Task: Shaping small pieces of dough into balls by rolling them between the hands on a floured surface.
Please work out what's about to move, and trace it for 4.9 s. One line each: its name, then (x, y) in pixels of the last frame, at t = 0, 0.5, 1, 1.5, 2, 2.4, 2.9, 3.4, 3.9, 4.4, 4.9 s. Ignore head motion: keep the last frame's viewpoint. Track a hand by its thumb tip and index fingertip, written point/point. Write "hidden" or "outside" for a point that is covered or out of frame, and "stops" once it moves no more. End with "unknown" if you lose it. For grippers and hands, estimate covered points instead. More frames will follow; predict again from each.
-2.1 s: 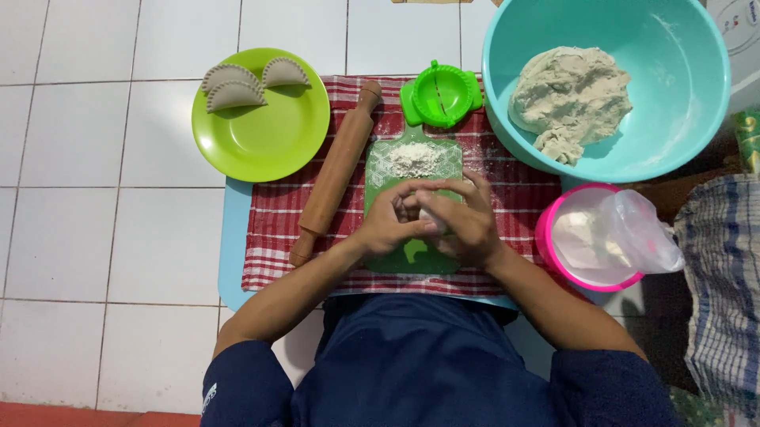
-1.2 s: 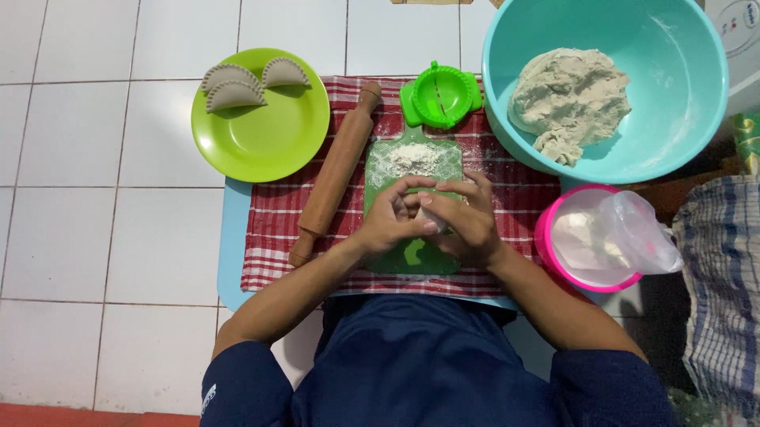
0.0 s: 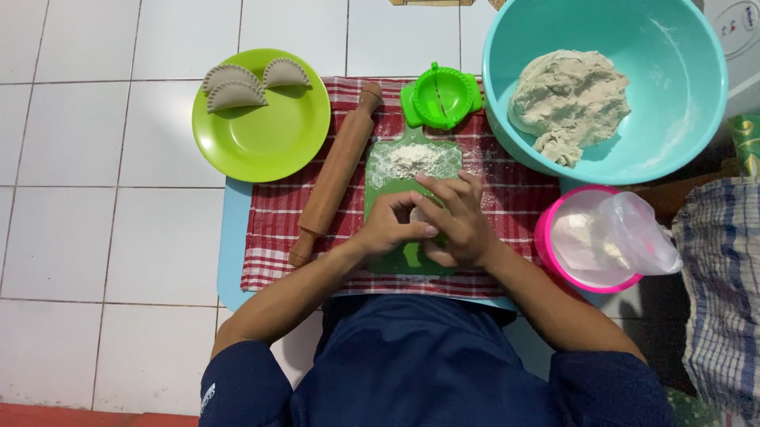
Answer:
small piece of white dough: (420, 218) (426, 222) (416, 219) (423, 223) (424, 219) (423, 216) (422, 222) (430, 221) stops
left hand: (435, 228)/(433, 212) (437, 219)/(434, 214) (439, 232)/(435, 204) (445, 248)/(443, 206) (436, 237)/(443, 198) (435, 221)/(444, 205) (437, 228)/(440, 215) (437, 229)/(437, 190) (439, 240)/(441, 194) (433, 227)/(433, 184) (429, 221)/(435, 182)
right hand: (415, 227)/(411, 195) (420, 220)/(416, 201) (420, 227)/(410, 199) (414, 242)/(426, 211) (418, 232)/(428, 211) (423, 218)/(423, 198) (421, 225)/(418, 205) (420, 227)/(423, 210) (418, 234)/(416, 207) (418, 227)/(422, 204) (421, 223)/(421, 213)

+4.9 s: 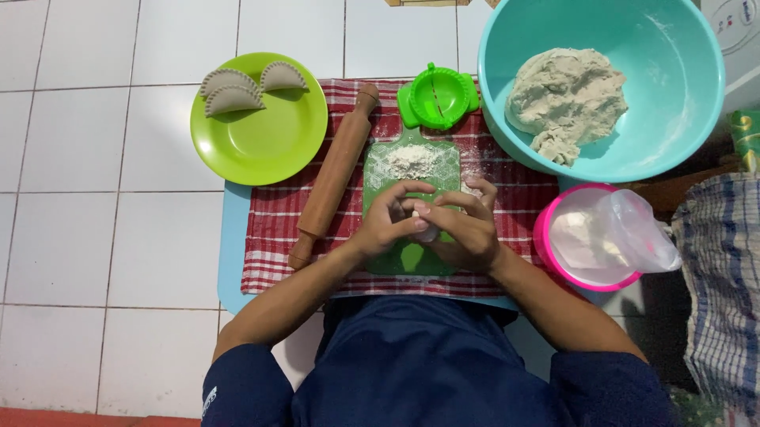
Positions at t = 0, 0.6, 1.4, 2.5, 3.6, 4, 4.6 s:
small piece of white dough: (425, 225) (424, 224) (423, 222) (425, 217) (424, 224) (413, 222) (409, 222)
left hand: (427, 221)/(433, 182) (434, 235)/(437, 189) (435, 231)/(437, 187) (429, 223)/(431, 210) (429, 215)/(435, 217) (434, 233)/(426, 223) (433, 234)/(443, 201)

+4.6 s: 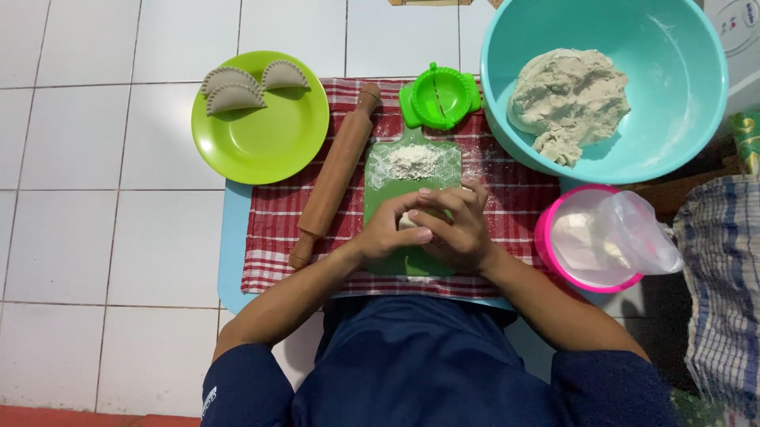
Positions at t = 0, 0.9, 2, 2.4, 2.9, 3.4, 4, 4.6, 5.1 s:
small piece of white dough: (410, 222) (391, 235) (420, 226) (424, 227) (429, 225) (428, 225) (421, 222) (425, 224) (427, 226)
left hand: (434, 234)/(445, 201) (401, 193)/(408, 206) (430, 228)/(428, 213) (431, 220)/(430, 218) (433, 230)/(433, 192) (430, 221)/(431, 185) (434, 229)/(431, 184) (432, 220)/(430, 189) (432, 221)/(437, 209)
right hand: (415, 227)/(411, 214) (397, 236)/(396, 222) (408, 241)/(418, 208) (414, 229)/(421, 210) (418, 227)/(421, 207) (413, 225)/(416, 204) (415, 225)/(414, 205) (415, 226)/(421, 203) (419, 221)/(419, 207)

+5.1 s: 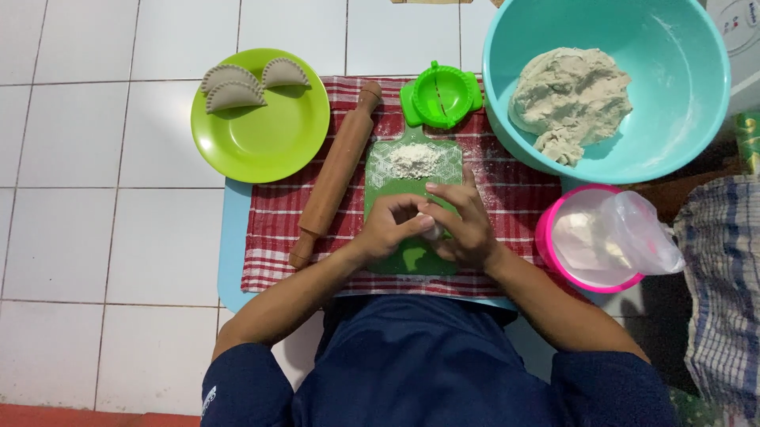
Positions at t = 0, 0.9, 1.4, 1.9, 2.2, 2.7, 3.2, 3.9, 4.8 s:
small piece of white dough: (429, 225) (424, 204) (430, 200) (428, 211) (426, 208) (425, 206) (430, 202) (426, 216) (433, 201)
left hand: (434, 220)/(439, 208) (427, 210)/(418, 192) (429, 210)/(426, 184) (433, 218)/(429, 191) (426, 204)/(423, 193) (420, 202)/(425, 188) (422, 196)/(425, 177) (436, 227)/(428, 201) (422, 198)/(427, 186)
right hand: (421, 220)/(421, 206) (425, 220)/(430, 193) (432, 201)/(433, 185) (438, 206)/(429, 192) (430, 207)/(432, 192) (426, 205)/(430, 196) (436, 197)/(437, 192) (426, 209)/(425, 216) (430, 203)/(435, 193)

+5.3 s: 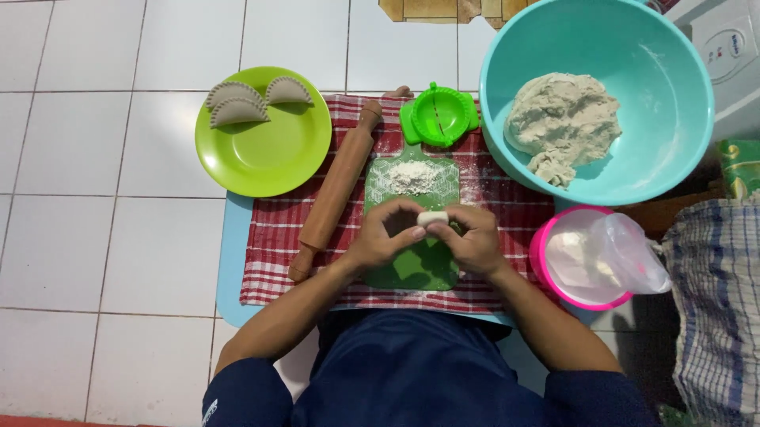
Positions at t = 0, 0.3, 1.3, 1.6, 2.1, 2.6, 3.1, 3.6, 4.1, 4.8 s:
left hand: (427, 233)/(428, 211) (424, 225)/(426, 221) (429, 228)/(430, 217) (427, 228)/(427, 224) (424, 228)/(417, 231) (424, 232)/(422, 219) (422, 225)/(418, 230) (422, 221)/(423, 221) (427, 228)/(427, 215) (430, 235)/(426, 228)
right hand: (428, 225)/(431, 224) (432, 228)/(433, 232) (435, 223)/(435, 230) (431, 224)/(433, 234) (425, 236)/(432, 243) (426, 232)/(431, 234) (428, 227)/(428, 240) (426, 234)/(436, 203) (439, 222)/(436, 211) (431, 229)/(429, 227)

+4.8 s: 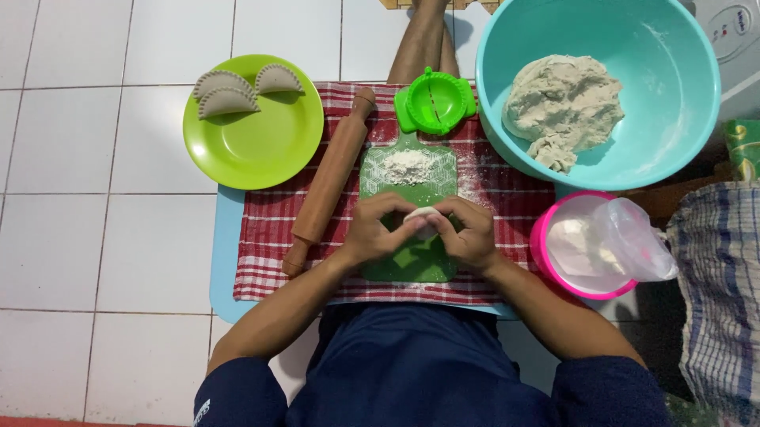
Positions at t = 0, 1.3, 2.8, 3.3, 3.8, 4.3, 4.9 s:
left hand: (426, 221)/(421, 213) (415, 208)/(416, 206) (404, 197)/(402, 203) (417, 207)/(414, 213) (421, 212)/(417, 215) (423, 222)/(414, 226) (422, 227)/(422, 208)
right hand: (427, 215)/(424, 213) (422, 226)/(430, 224) (422, 216)/(429, 226) (430, 210)/(430, 218) (437, 204)/(437, 214) (427, 221)/(430, 216) (421, 231)/(429, 237)

